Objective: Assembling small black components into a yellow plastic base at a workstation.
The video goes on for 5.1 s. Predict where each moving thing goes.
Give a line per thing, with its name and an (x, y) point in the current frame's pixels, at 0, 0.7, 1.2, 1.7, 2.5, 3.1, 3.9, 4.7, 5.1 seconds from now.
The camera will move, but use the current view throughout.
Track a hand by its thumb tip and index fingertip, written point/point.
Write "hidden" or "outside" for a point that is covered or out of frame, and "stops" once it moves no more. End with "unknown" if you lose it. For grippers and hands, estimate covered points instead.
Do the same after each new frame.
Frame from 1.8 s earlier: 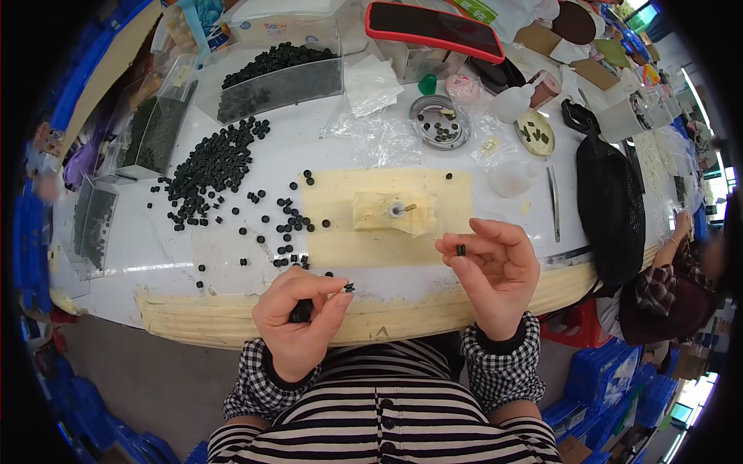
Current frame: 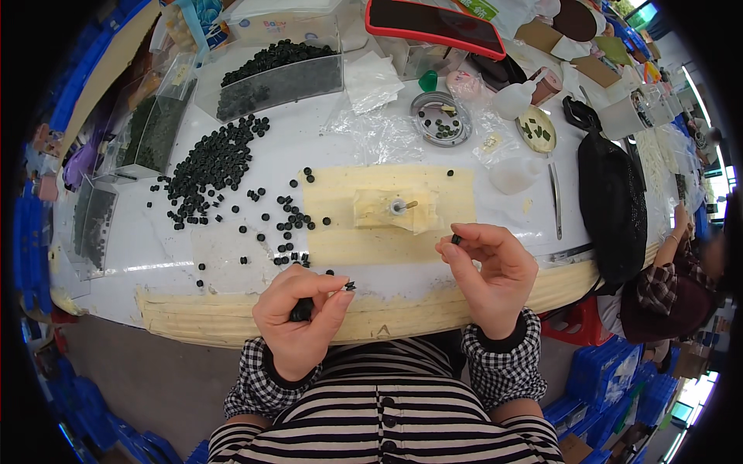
small black wheel-shaped component: (456, 239) (467, 205) stops
small black wheel-shaped component: hidden (360, 286) (372, 292) (362, 285) (278, 262) stops
handful of small black components: hidden (308, 315) (320, 325) (328, 307) (239, 293) (238, 299) (243, 302) (269, 304) (279, 303)
small black wheel-shaped component: hidden hidden hidden hidden (316, 266) (316, 266) (312, 265) (302, 291) (312, 296)
right hand: (446, 250)/(452, 228) (472, 217)/(475, 194) (394, 294)/(389, 274) (404, 281)/(399, 270) (379, 293)/(375, 281) (332, 280)/(336, 264) (326, 275)/(324, 257) (320, 296)/(309, 280) (324, 301)/(311, 286)

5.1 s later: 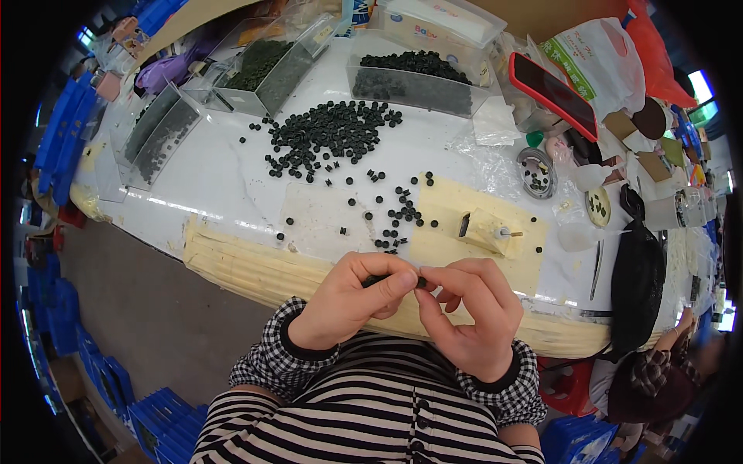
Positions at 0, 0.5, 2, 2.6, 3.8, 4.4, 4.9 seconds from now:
handful of small black components: (374, 281) (348, 271) (217, 250) (248, 248) (351, 278) (352, 283) (355, 284)
small black wheel-shaped component: (421, 282) (425, 284) (421, 248) stops
small black wheel-shaped component: (290, 220) (290, 220) (290, 220) (290, 220) (402, 285) (407, 273) (408, 269)
left hand: (408, 270)/(423, 286) (383, 252)/(409, 265) (204, 213)/(220, 198) (284, 243)/(277, 227) (400, 295)/(403, 277) (400, 283)/(406, 262) (401, 280)/(409, 259)
right hand: (425, 291)/(428, 273) (427, 290)/(433, 280) (413, 299)/(403, 276) (404, 304)/(393, 281) (410, 288)/(416, 282) (419, 280)/(422, 271) (419, 279)/(424, 271)

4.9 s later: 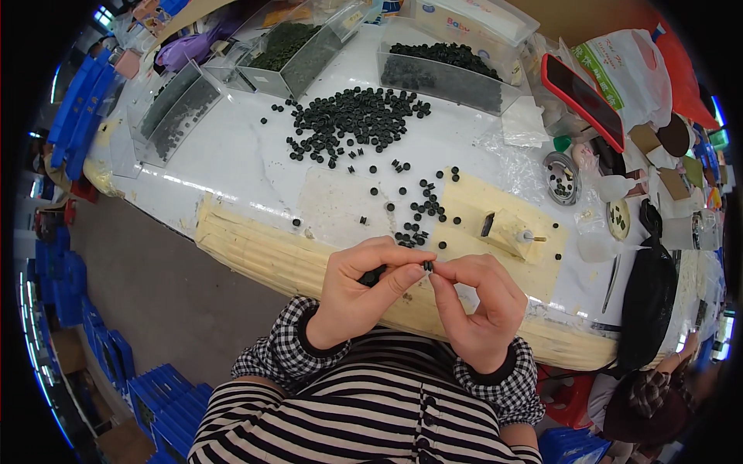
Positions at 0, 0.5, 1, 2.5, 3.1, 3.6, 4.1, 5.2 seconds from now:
handful of small black components: (371, 276) (367, 275) (358, 283) (391, 267) (397, 272) (402, 276) (405, 274) (396, 260)
small black wheel-shaped component: (428, 266) (428, 273) (423, 294) (432, 270) (441, 281) (445, 286) (446, 286) (429, 263)
thin wooden applicator stick: (539, 239) (539, 239) (539, 239) (539, 239) (548, 257) (467, 283) (466, 281) (538, 242)
left hand: (420, 276)/(429, 255) (420, 282)/(423, 262) (412, 301)/(416, 285) (423, 266)/(441, 266) (428, 268)/(444, 285) (432, 272)/(449, 287) (436, 270)/(451, 286) (417, 259)/(436, 261)
right hand: (437, 277)/(444, 269) (436, 281)/(440, 268) (430, 296)/(433, 284) (506, 274)/(520, 250) (548, 266)/(559, 259) (470, 290)/(490, 278) (464, 290)/(480, 279) (530, 249)/(544, 236)

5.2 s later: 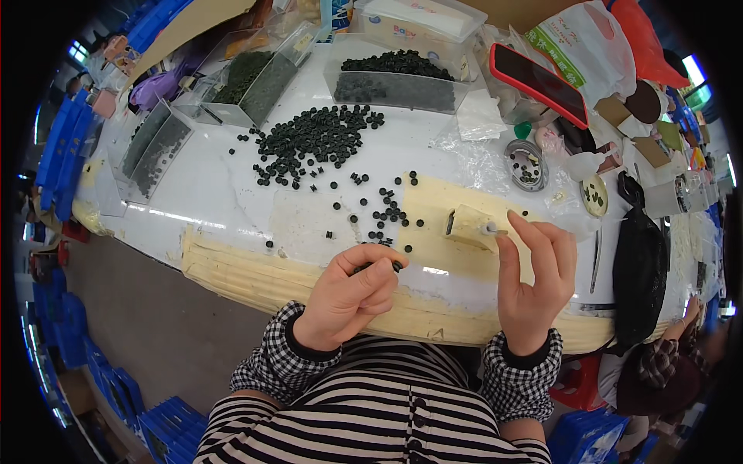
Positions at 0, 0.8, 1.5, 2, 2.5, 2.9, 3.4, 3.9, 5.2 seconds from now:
handful of small black components: (362, 268) (373, 277) (371, 279) (369, 280) (367, 279) (371, 277) (366, 279) (233, 256) (264, 256)
small black wheel-shaped component: (396, 267) (416, 281) (420, 283) (415, 281) (410, 277) (414, 278) (416, 280) hidden hidden
small black wheel-shaped component: (269, 244) (269, 244) (269, 244) (269, 244) (269, 244) (269, 244) (269, 244) (272, 242) (314, 268)
left hand: (382, 265)/(401, 264) (401, 276)/(422, 266) unknown
right hand: (496, 240)/(507, 225) (421, 287)/(429, 273) (426, 287)/(433, 286) (420, 284)/(430, 275) (417, 288)/(432, 279) (419, 288)/(432, 279) (419, 287)/(431, 281) (406, 286)/(401, 266) (416, 295)/(401, 251)

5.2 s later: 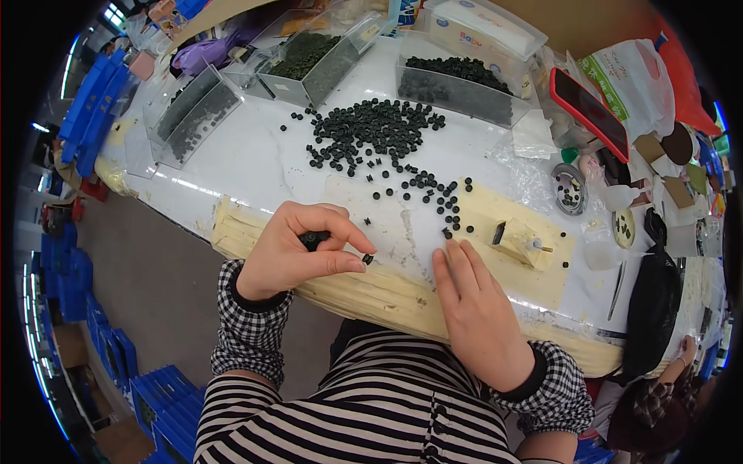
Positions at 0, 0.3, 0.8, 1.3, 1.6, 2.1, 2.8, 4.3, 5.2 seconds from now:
handful of small black components: (313, 239) (326, 248) (373, 257) (383, 263) (379, 256) (373, 242) (366, 225) (459, 293) (455, 312)
small black wheel-shaped component: (367, 259) (384, 263) (435, 258) (442, 256) (434, 255) (439, 257) (415, 211) hidden hidden
left hand: (361, 268)/(369, 248) (379, 275)/(387, 253) (428, 270)/(432, 245) (436, 267)/(443, 245) (418, 249)/(449, 257) (422, 247)/(453, 259) (409, 216)/(412, 201) (470, 258)/(493, 266) (484, 283)/(496, 296)
right hand: (454, 299)/(446, 254) (432, 295)/(420, 258) (445, 289)/(442, 256) (456, 284)/(453, 255) (467, 288)/(468, 258) unknown

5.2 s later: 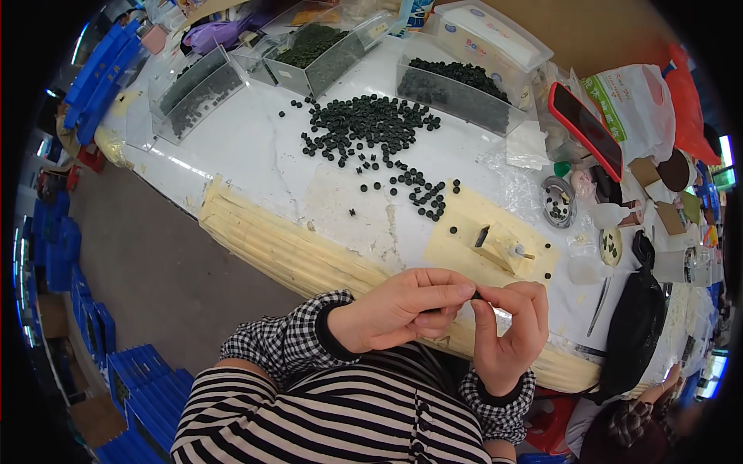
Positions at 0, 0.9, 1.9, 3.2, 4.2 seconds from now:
handful of small black components: (432, 310) (427, 287) hidden (442, 276) (439, 261)
small black wheel-shaped component: (477, 295) (473, 295) hidden (489, 284) (480, 266)

